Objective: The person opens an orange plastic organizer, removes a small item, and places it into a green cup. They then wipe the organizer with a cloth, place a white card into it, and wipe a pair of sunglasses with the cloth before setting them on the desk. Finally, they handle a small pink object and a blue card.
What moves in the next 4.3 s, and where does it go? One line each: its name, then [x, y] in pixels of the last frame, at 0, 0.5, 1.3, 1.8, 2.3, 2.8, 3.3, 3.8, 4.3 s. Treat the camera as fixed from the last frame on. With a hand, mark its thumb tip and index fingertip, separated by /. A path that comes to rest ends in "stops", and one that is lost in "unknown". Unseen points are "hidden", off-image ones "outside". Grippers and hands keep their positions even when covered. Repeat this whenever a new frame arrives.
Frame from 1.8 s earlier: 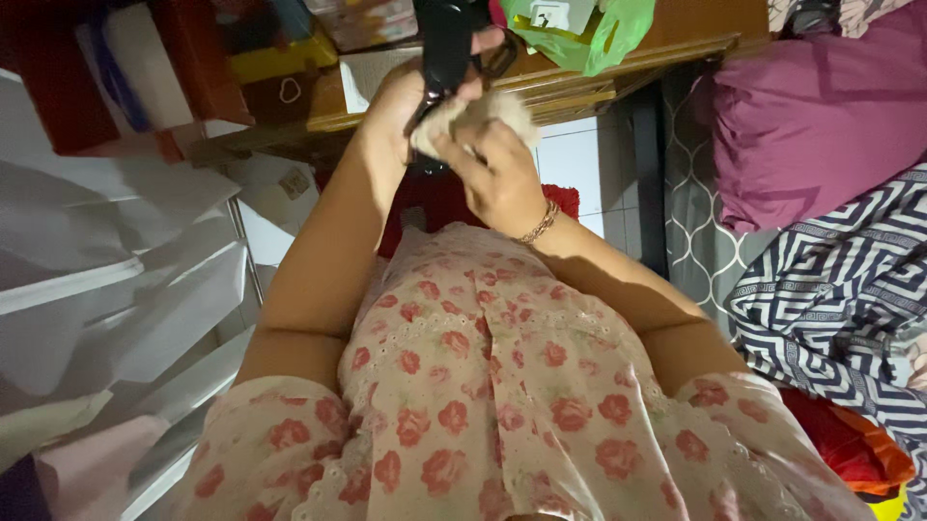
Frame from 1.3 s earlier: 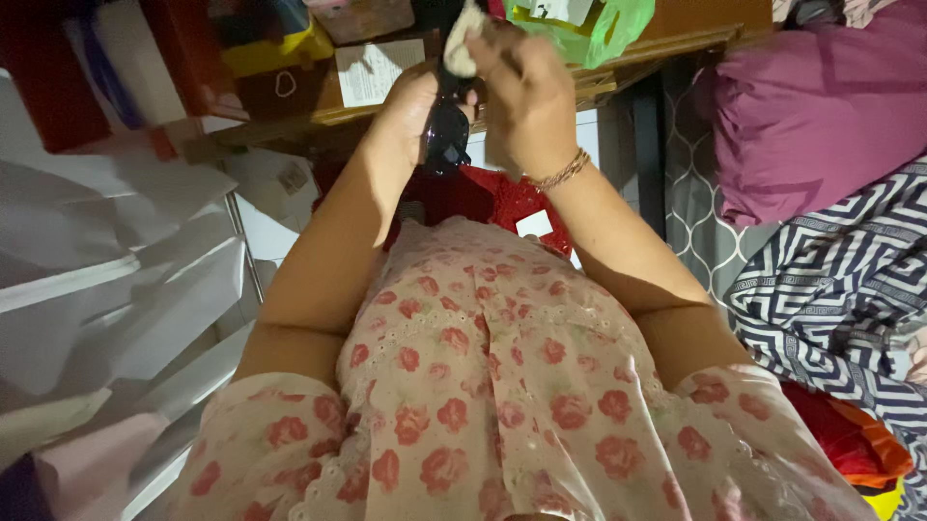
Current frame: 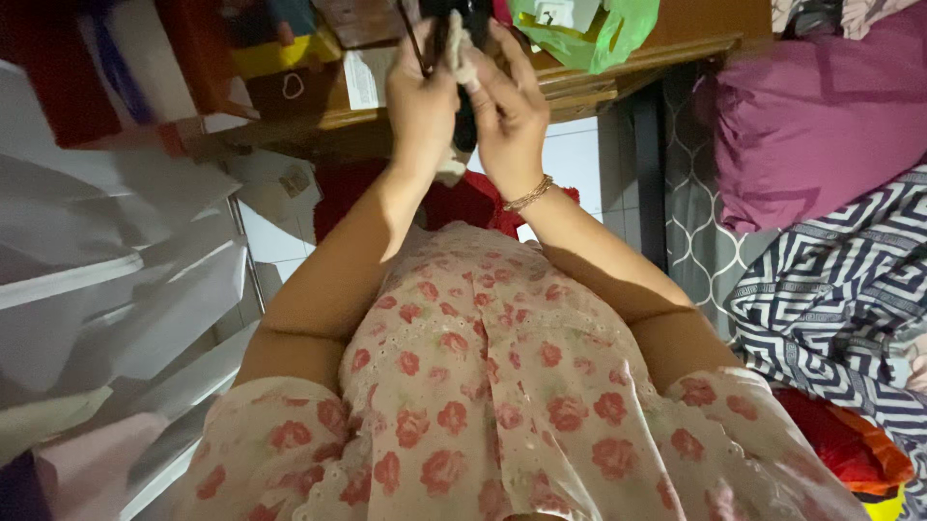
black sunglasses: [455, 65] [473, 59] [469, 125] [418, 121] [405, 172] [439, 194] [445, 182] [448, 181] [463, 185]
cream cleaning cloth: [459, 58] [496, 41] [489, 86] [475, 92] [462, 73] [447, 53] stops
wide wooden desk drawer: [471, 119] [471, 119] [471, 119] [471, 119] [471, 119] [471, 119] [478, 118] [493, 149] [497, 170]
left hand: [461, 48]/[458, 33] [486, 106]/[465, 45] [471, 127]/[471, 118] [426, 111]/[439, 106] [412, 157]/[412, 152] [443, 210]/[433, 183] [449, 198]/[439, 180] [458, 197]/[443, 176] [470, 201]/[455, 184]
right hand: [466, 76]/[469, 42] [486, 51]/[483, 47] [500, 70]/[485, 91] [448, 129]/[431, 122] unknown

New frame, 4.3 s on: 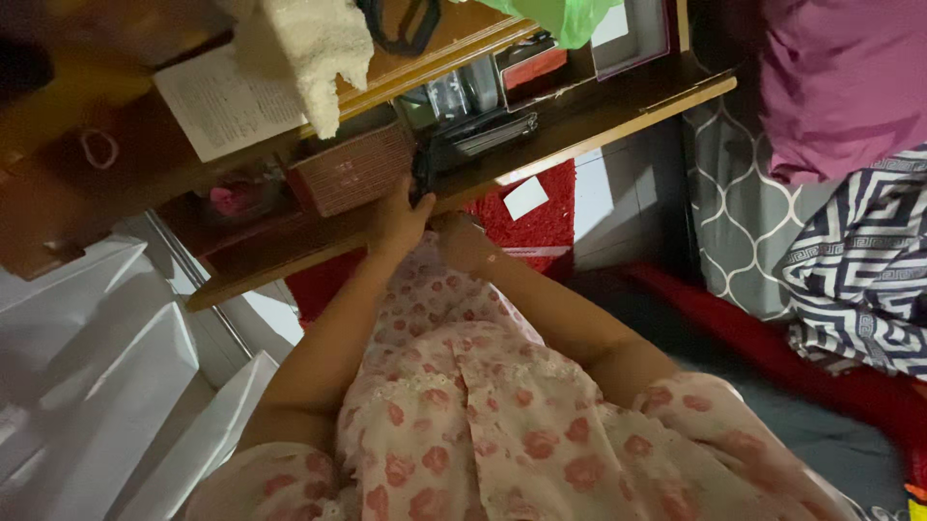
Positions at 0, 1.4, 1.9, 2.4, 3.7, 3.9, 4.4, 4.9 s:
black sunglasses: [423, 168] [433, 123] hidden hidden hidden hidden hidden hidden
wide wooden desk drawer: [456, 152] [432, 149] stops
black hair accessory: hidden hidden hidden hidden [305, 190] [277, 168] [298, 155] [270, 174]
left hand: [436, 188]/[413, 167] [392, 181]/[375, 158] [353, 176]/[348, 146] [348, 141]/[333, 108] [328, 240]/[301, 226] [313, 236]/[292, 220] [322, 240]/[305, 222] [322, 233]/[312, 209]
right hand: [418, 230]/[416, 202] [430, 123]/[431, 105] unknown

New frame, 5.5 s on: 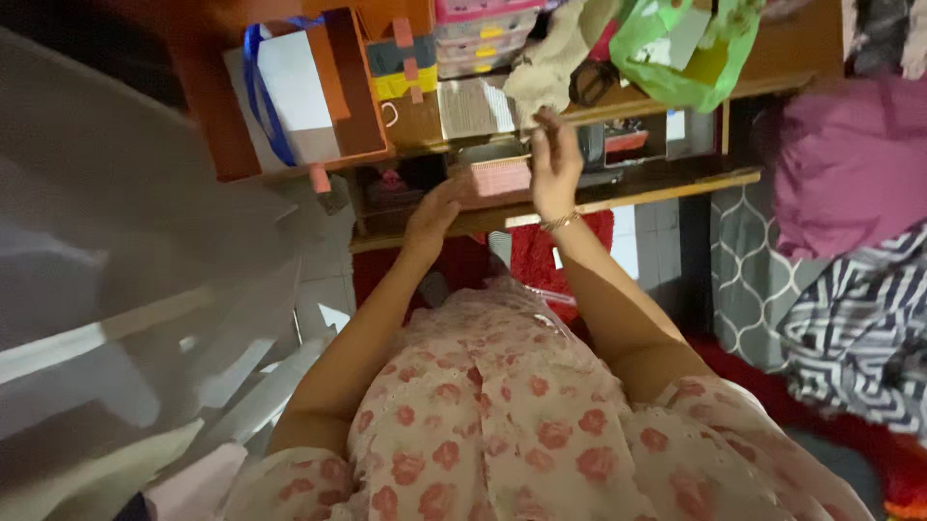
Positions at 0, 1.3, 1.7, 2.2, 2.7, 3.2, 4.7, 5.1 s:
purple satin flower hair clip: hidden outside [545, 86] [471, 194] [428, 236] [417, 178] stops
left hand: [467, 189]/[461, 164] [521, 104]/[503, 66] [521, 114]/[507, 67] [457, 206]/[452, 190] [426, 229]/[396, 217] [424, 199]/[401, 165] [414, 233]/[402, 205] [443, 227]/[428, 190]
right hand: [538, 117]/[541, 93] outside [566, 97]/[549, 54] [485, 174]/[489, 160] [450, 238]/[436, 220] [436, 184]/[419, 160] [437, 246]/[435, 207] [496, 210]/[500, 174]

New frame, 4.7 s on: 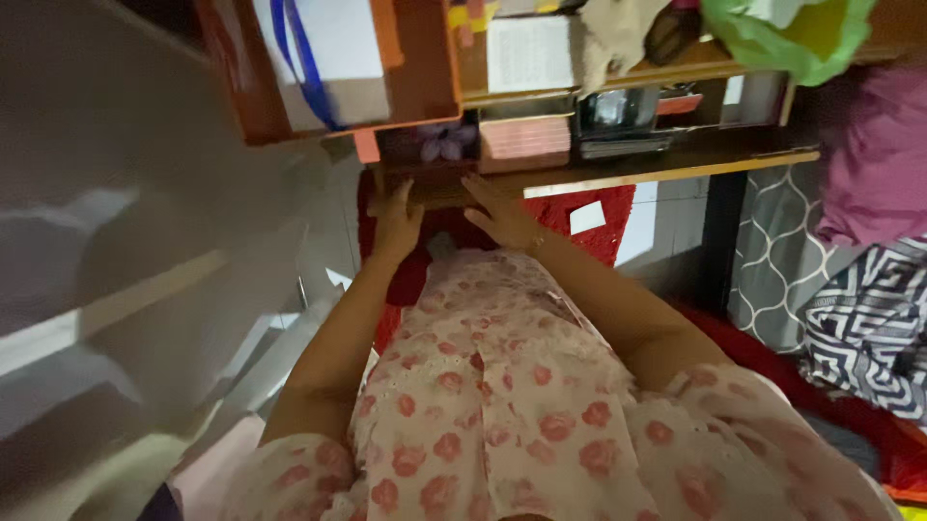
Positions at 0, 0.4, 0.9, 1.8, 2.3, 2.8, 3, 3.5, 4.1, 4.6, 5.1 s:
cream cleaning cloth: [618, 35] [618, 35] [618, 35] outside outside outside outside outside stops
green plastic bag: [789, 32] [789, 32] [789, 32] outside outside outside outside outside outside outside outside
left hand: [431, 192]/[417, 159] [464, 187]/[449, 145] [539, 122]/[534, 79] [583, 30]/outside [584, 23]/outside [615, 64]/[612, 35] [641, 28]/[643, 8] [652, 10]/[618, 12] outside outside outside
right hand: [456, 208]/[455, 164] [526, 174]/[532, 133] [591, 77]/[601, 31] [643, 6]/outside [610, 24]/outside outside [675, 10]/outside [711, 16]/outside [715, 0]/outside [662, 11]/outside outside

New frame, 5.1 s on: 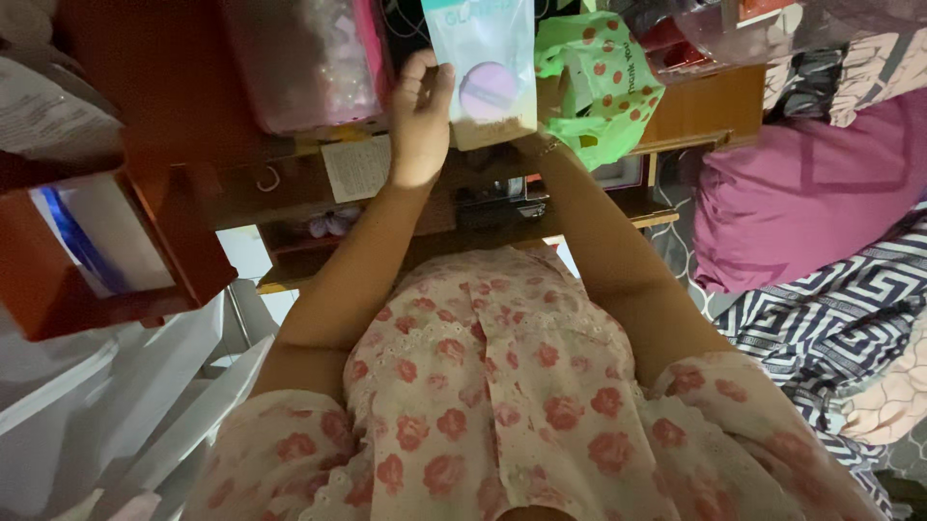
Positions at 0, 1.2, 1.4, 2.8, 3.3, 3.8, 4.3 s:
teal and white makeup puff packet: [485, 69] [354, 166] [354, 194] [286, 234] [311, 220] [301, 231] [321, 259]
round pink makeup puff: hidden [499, 124] [508, 106] [434, 108] [454, 104] [409, 108] [401, 145]
left hand: [452, 59]/[460, 55] [353, 106]/[360, 93] [367, 115]/[373, 103] [394, 136]/[370, 97] [372, 137]/[398, 137] [390, 147]/[397, 148] [393, 158]/[385, 160]
right hand: [491, 68]/[490, 47] [501, 136]/[520, 141] [523, 102]/[525, 84] [409, 141]/[409, 135] [404, 152]/[416, 112] [385, 173]/[390, 131] [403, 184]/[393, 170]

